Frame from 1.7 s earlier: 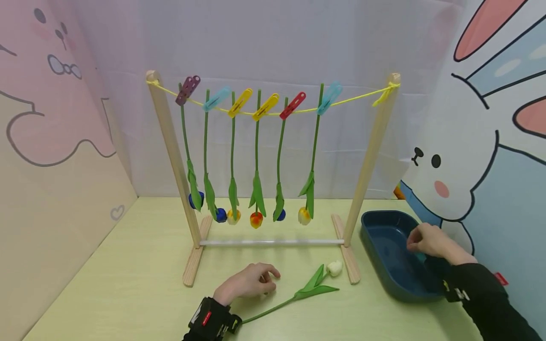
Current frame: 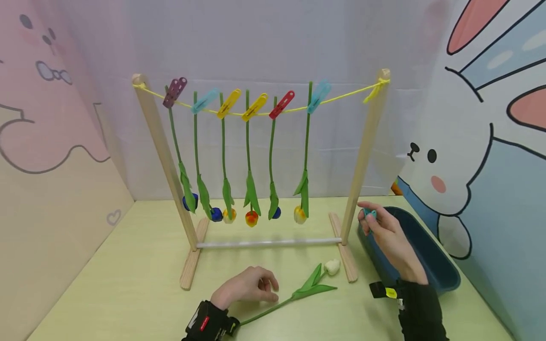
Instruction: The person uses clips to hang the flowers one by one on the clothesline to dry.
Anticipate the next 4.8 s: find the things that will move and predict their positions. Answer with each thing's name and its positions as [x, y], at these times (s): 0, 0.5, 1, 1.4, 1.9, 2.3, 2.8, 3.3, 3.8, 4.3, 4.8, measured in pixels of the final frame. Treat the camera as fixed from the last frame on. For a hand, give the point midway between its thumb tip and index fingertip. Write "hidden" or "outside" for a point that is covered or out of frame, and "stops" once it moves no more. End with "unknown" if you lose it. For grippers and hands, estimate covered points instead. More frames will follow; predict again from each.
white tulip with green stem: [294, 296] [294, 296] [294, 296] [293, 293] [288, 279] [285, 271] [291, 256] [293, 251] [291, 254] [291, 250] [307, 236]
teal clothespin: [370, 215] [375, 218] [377, 219] [374, 219] [374, 221] [376, 222] [377, 221] [378, 220] [375, 220] [375, 218] [379, 205]
left hand: [277, 297] [274, 309] [270, 311] [269, 311] [265, 293] [260, 272] [264, 258] [267, 253] [266, 247] [270, 237] [297, 215]
right hand: [361, 209] [372, 205] [374, 208] [370, 211] [369, 211] [371, 213] [372, 215] [373, 210] [372, 211] [372, 208] [381, 194]

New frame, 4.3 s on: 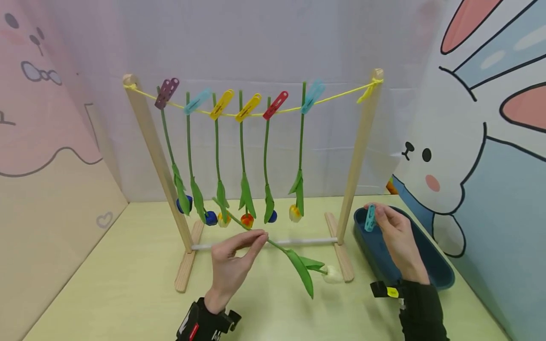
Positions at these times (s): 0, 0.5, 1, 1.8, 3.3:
white tulip with green stem: [287, 251] [302, 237] [324, 195] [332, 174] hidden
teal clothespin: [370, 218] [374, 205] [385, 130] [364, 85] hidden
left hand: [266, 239] [292, 216] [321, 172] [333, 146] unknown
right hand: [367, 208] [376, 194] [389, 122] [370, 66] unknown

